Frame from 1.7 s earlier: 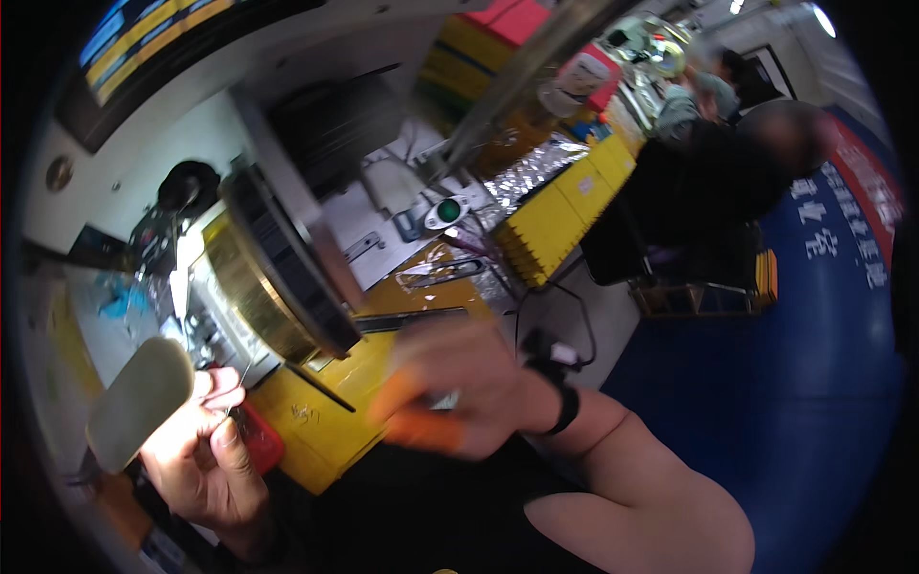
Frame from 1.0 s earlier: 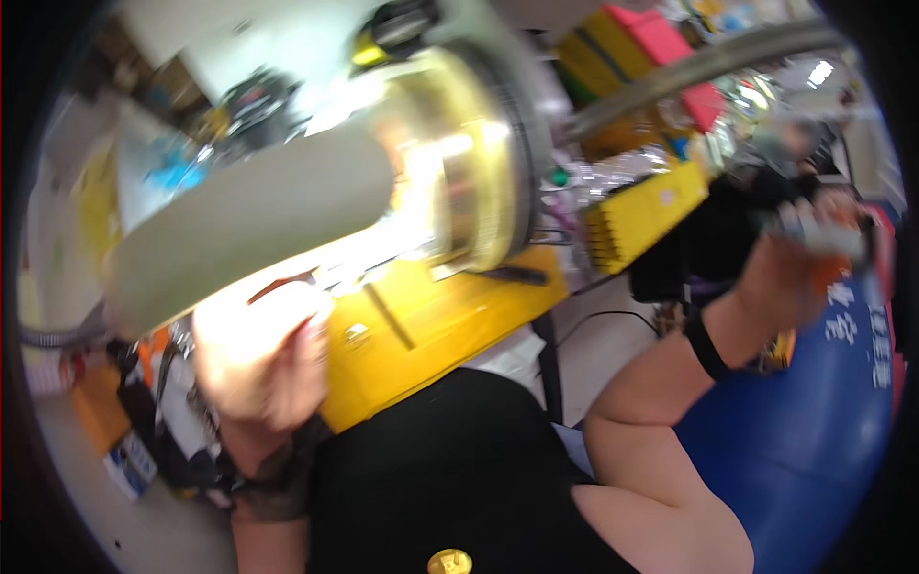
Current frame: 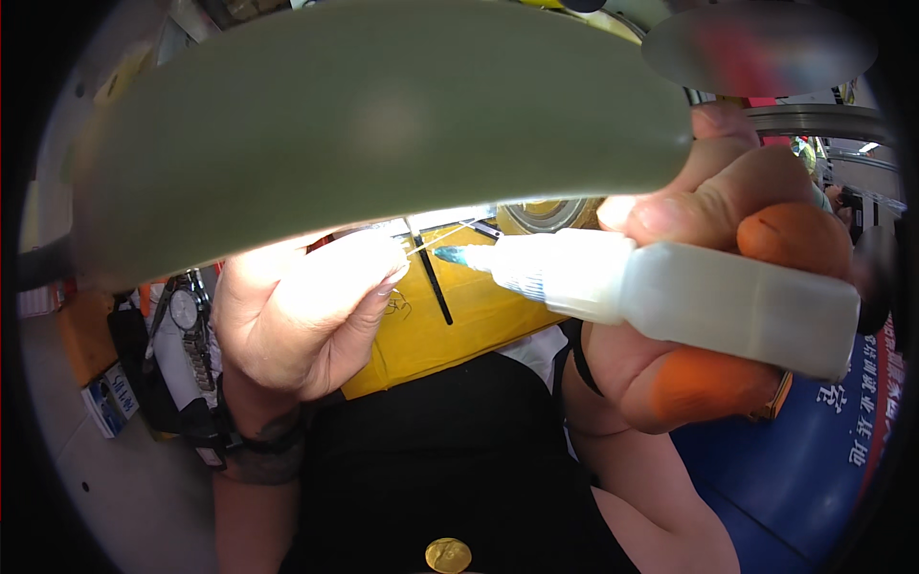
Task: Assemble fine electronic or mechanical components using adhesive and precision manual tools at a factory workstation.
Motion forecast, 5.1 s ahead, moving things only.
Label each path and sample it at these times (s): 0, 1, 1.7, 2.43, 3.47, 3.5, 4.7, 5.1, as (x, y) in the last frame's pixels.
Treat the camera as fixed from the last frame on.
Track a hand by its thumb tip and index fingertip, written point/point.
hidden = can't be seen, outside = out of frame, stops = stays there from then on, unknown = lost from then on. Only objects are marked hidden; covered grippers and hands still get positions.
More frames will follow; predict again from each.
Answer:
small translucent glue bottle: (675, 291) (630, 175) hidden hidden hidden hidden hidden hidden
black utility knife: (596, 270) (596, 270) (571, 264) (551, 358) (533, 370) (534, 371) (544, 245) (544, 245)
thin metal pin: (425, 244) (369, 229) (380, 235) (394, 242) (388, 247) (389, 248) (443, 273) (456, 280)
left hand: (386, 255)/(397, 237) (328, 238)/(345, 230) (350, 244)/(358, 228) (371, 249)/(368, 242) (373, 253)/(357, 253) (373, 253)/(357, 253) (404, 281)/(409, 279) (425, 288)/(418, 286)
right hand: (747, 452)/(784, 245) (825, 284)/(837, 248) (613, 289)/(619, 264) (543, 442)/(569, 379) (500, 431)/(542, 372) (502, 433)/(544, 372) (615, 253)/(633, 235) (535, 287)/(575, 269)

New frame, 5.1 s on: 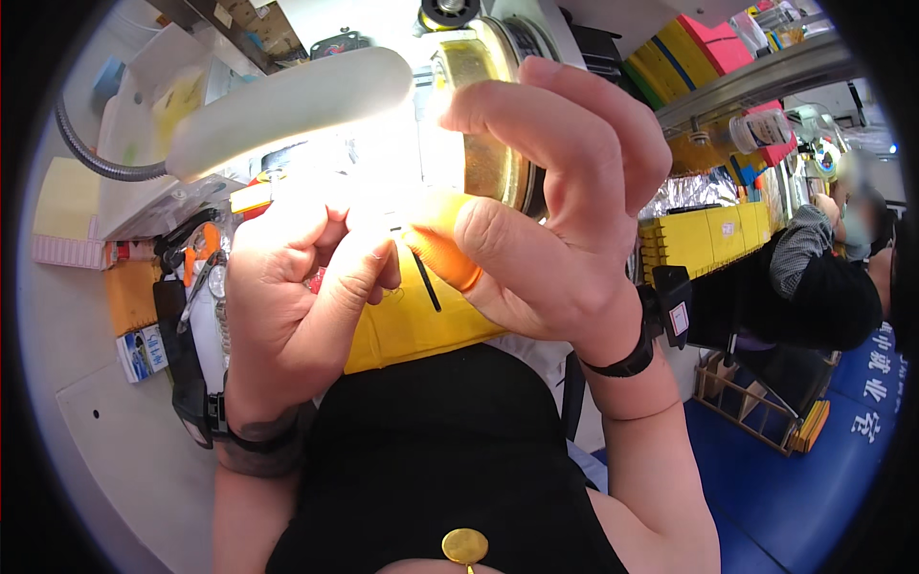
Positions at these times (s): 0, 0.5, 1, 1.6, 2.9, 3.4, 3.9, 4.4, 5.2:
left hand: (381, 241)/(379, 241) (387, 245)/(380, 243) (379, 165)/(369, 158) (379, 145)/(366, 111) (313, 354)/(307, 347) (312, 357)/(307, 352) (309, 361)/(304, 356) (307, 340)/(298, 329) (305, 343)/(293, 331)
right hand: (452, 233)/(485, 218) (428, 223)/(456, 225) (574, 108)/(574, 90) (496, 136)/(479, 122) unknown

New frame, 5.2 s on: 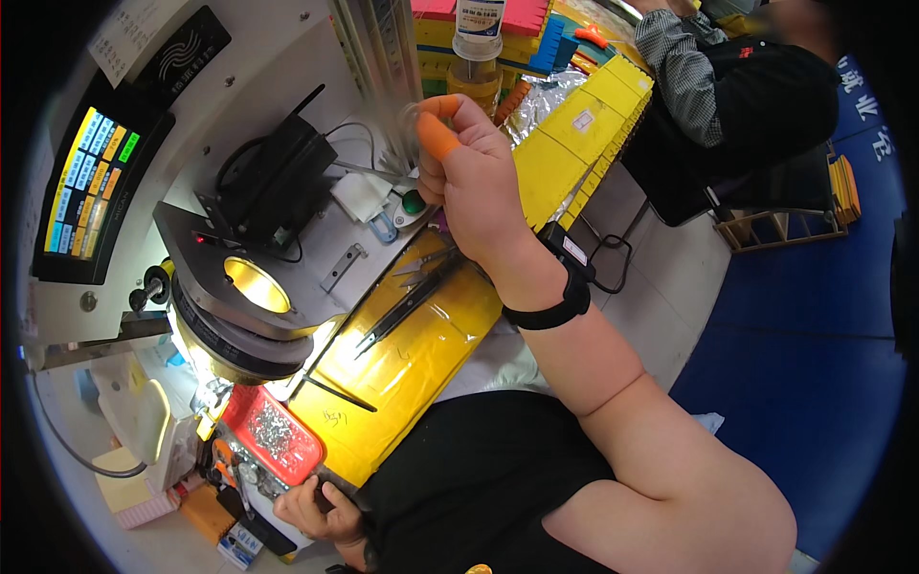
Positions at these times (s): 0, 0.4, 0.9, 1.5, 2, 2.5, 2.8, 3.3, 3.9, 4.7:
left hand: (327, 484)/(315, 480) (326, 497)/(316, 494) (313, 435)/(247, 391) (269, 386)/(259, 335) (235, 449)/(233, 454) (237, 426)/(230, 423) (235, 422)/(224, 414) (218, 478)/(211, 465) (165, 406)/(173, 406) (273, 446)/(265, 441)
right hand: (424, 119)/(420, 116) (395, 169)/(390, 159) (329, 223)/(332, 228) (254, 272)/(247, 261) (305, 282)/(293, 276) (233, 402)/(222, 367) (234, 393)/(229, 385) (320, 504)/(307, 499) (310, 492)/(306, 468) (339, 462)/(331, 456)

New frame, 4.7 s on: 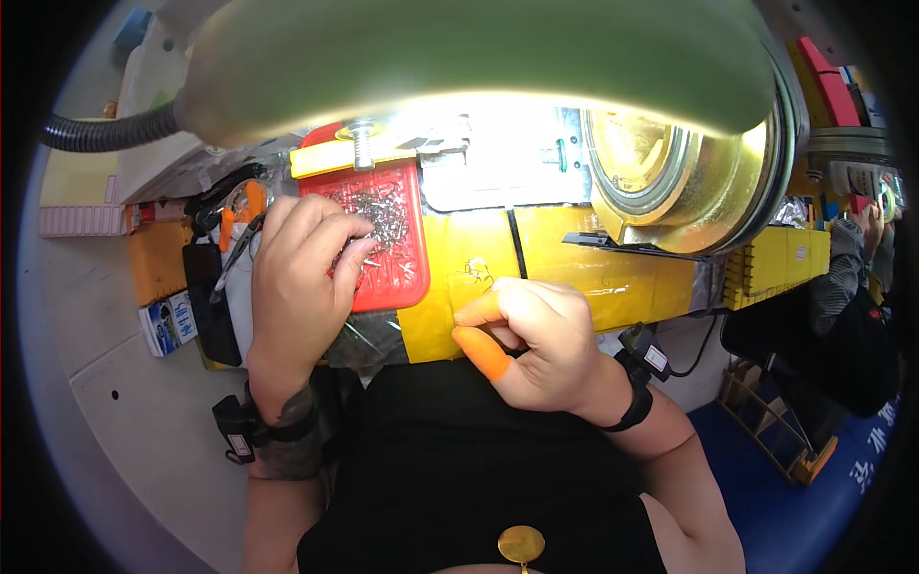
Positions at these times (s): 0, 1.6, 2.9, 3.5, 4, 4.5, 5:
left hand: (361, 241)/(359, 229) (416, 118)/(430, 85) (396, 98)/(415, 108) (394, 103)/(410, 105) (333, 235)/(333, 232) (430, 277)/(436, 269) (469, 277)/(465, 269)
right hand: (471, 333)/(479, 324) (507, 132)/(500, 113) (446, 160)/(430, 169) (444, 164)/(438, 171) (452, 180)/(412, 199) (604, 319)/(599, 317) (545, 302)/(550, 301)

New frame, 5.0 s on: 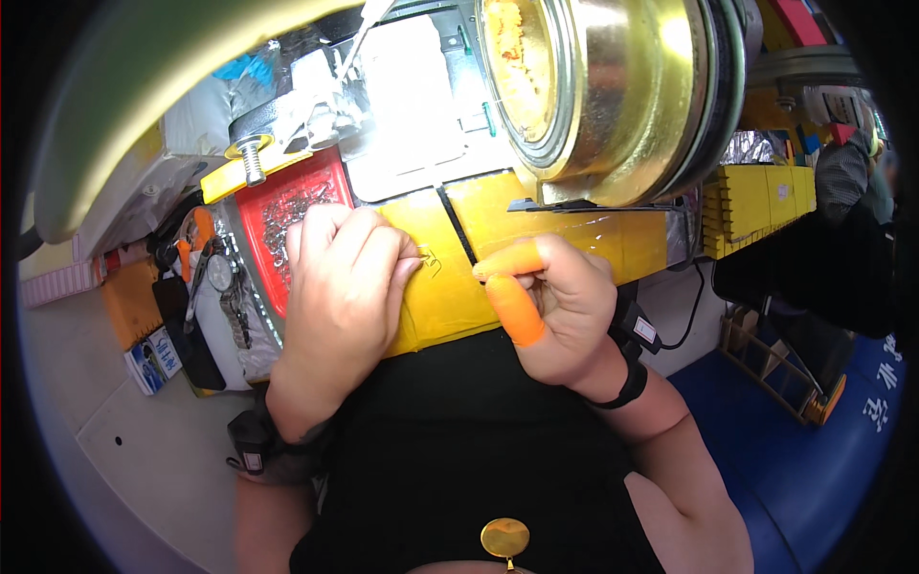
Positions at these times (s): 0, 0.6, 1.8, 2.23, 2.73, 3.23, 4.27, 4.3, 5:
thin metal pin: hidden (411, 268) (409, 266) (377, 300) (324, 272) hidden hidden hidden hidden
left hand: (410, 262)/(403, 255) (401, 268)/(390, 260) (398, 270)/(393, 266) (376, 304)/(364, 303) (336, 285)/(297, 267) (284, 124)/(282, 69) (263, 163)/(289, 90) (264, 165)/(288, 90) (269, 168)/(276, 73)
right hand: (489, 277)/(495, 276) (446, 279)/(456, 271) (437, 276)/(446, 263) (392, 305)/(395, 284) (341, 283)/(363, 286) (338, 134)/(343, 116) (362, 84)/(359, 77) (363, 84)/(361, 77) (338, 111)/(332, 95)

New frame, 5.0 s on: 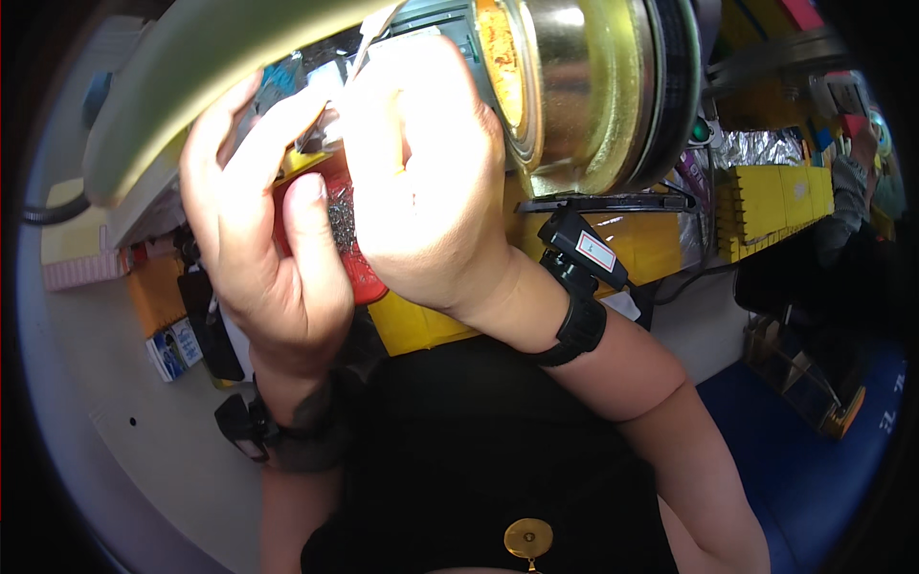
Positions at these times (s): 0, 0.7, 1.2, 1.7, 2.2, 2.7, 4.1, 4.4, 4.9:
left hand: (293, 169)/(297, 88) (308, 142)/(279, 84) (255, 162)/(242, 102) (521, 198)/(501, 123) (226, 158)/(219, 134) (308, 171)/(311, 152) (307, 168)/(310, 153) (292, 180)/(294, 142) (313, 114)/(300, 94)
right hand: (351, 121)/(346, 107) (379, 152)/(370, 123) (397, 265)/(420, 259) (750, 111)/(735, 72) (717, 76)/(710, 52) (696, 62)/(690, 57) (751, 94)/(733, 66) (739, 194)/(714, 173) (382, 352)/(383, 338)

